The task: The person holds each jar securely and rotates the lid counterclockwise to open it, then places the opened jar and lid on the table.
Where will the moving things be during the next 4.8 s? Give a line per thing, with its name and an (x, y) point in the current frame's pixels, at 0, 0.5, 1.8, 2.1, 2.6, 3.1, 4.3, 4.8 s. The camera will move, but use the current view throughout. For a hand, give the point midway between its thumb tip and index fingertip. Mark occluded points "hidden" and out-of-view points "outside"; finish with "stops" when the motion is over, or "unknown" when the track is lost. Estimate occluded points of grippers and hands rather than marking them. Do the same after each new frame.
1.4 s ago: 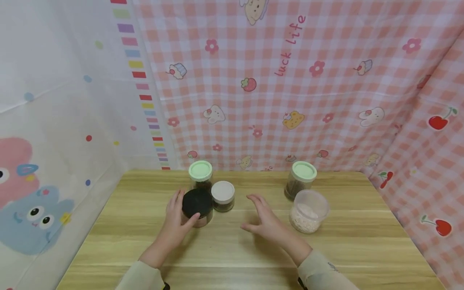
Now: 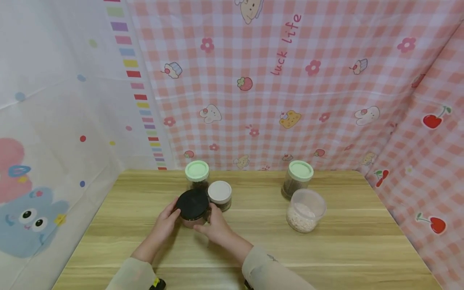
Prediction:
clear plastic jar of brown beans: (194, 214) (194, 220) (215, 236) (225, 239) (239, 245) (246, 247) stops
black round jar lid: (193, 204) (193, 210) (215, 227) (225, 231) (239, 236) (246, 238) stops
left hand: (181, 201) (181, 205) (202, 219) (213, 223) (226, 228) (232, 230) (238, 234) (241, 234)
right hand: (202, 211) (202, 215) (219, 226) (229, 230) (244, 234) (250, 235) stops

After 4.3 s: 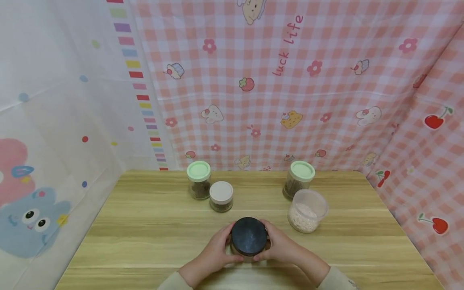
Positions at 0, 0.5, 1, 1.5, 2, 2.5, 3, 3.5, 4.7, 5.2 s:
right hand: (253, 233) (251, 234) (249, 230) (243, 231) (242, 231) (242, 230) (240, 229) (239, 234) (238, 227) (238, 233)

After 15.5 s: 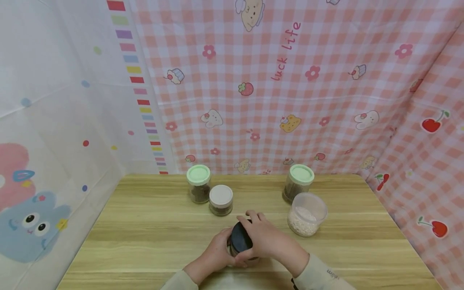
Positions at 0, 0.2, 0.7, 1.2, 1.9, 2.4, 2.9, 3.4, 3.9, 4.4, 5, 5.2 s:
clear plastic jar of brown beans: (245, 248) (245, 248) (245, 248) (245, 248) (245, 248) (245, 248) (243, 243) (233, 240) (233, 239) (233, 239) (206, 239) (186, 237)
black round jar lid: (245, 238) (245, 238) (245, 239) (244, 240) (246, 238) (244, 236) (265, 222) (264, 235) (267, 245) (265, 245) (236, 243) (217, 243)
left hand: (244, 239) (244, 239) (243, 239) (243, 239) (243, 240) (244, 240) (240, 241) (229, 238) (228, 237) (228, 237) (205, 239) (186, 238)
right hand: (234, 233) (237, 233) (234, 235) (236, 236) (235, 232) (238, 231) (261, 218) (264, 230) (268, 241) (264, 240) (237, 240) (220, 241)

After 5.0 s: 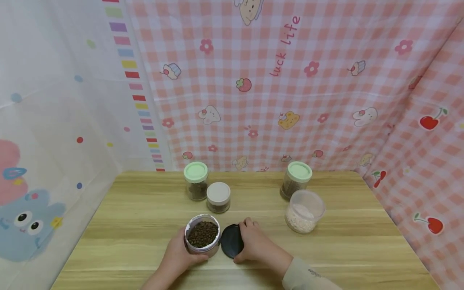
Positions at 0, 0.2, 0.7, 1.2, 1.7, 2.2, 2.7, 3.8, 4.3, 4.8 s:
clear plastic jar of brown beans: (203, 237) (184, 235) (142, 222) (134, 216) stops
black round jar lid: (233, 241) (214, 240) (173, 232) (166, 224) (166, 221) stops
left hand: (202, 237) (183, 236) (147, 224) (139, 220) (138, 222) (138, 222) (138, 222) (158, 195) (207, 199) (211, 198)
right hand: (235, 238) (217, 238) (179, 228) (172, 218) (173, 216) (168, 217) (179, 230) (237, 204) (232, 193) (224, 194)

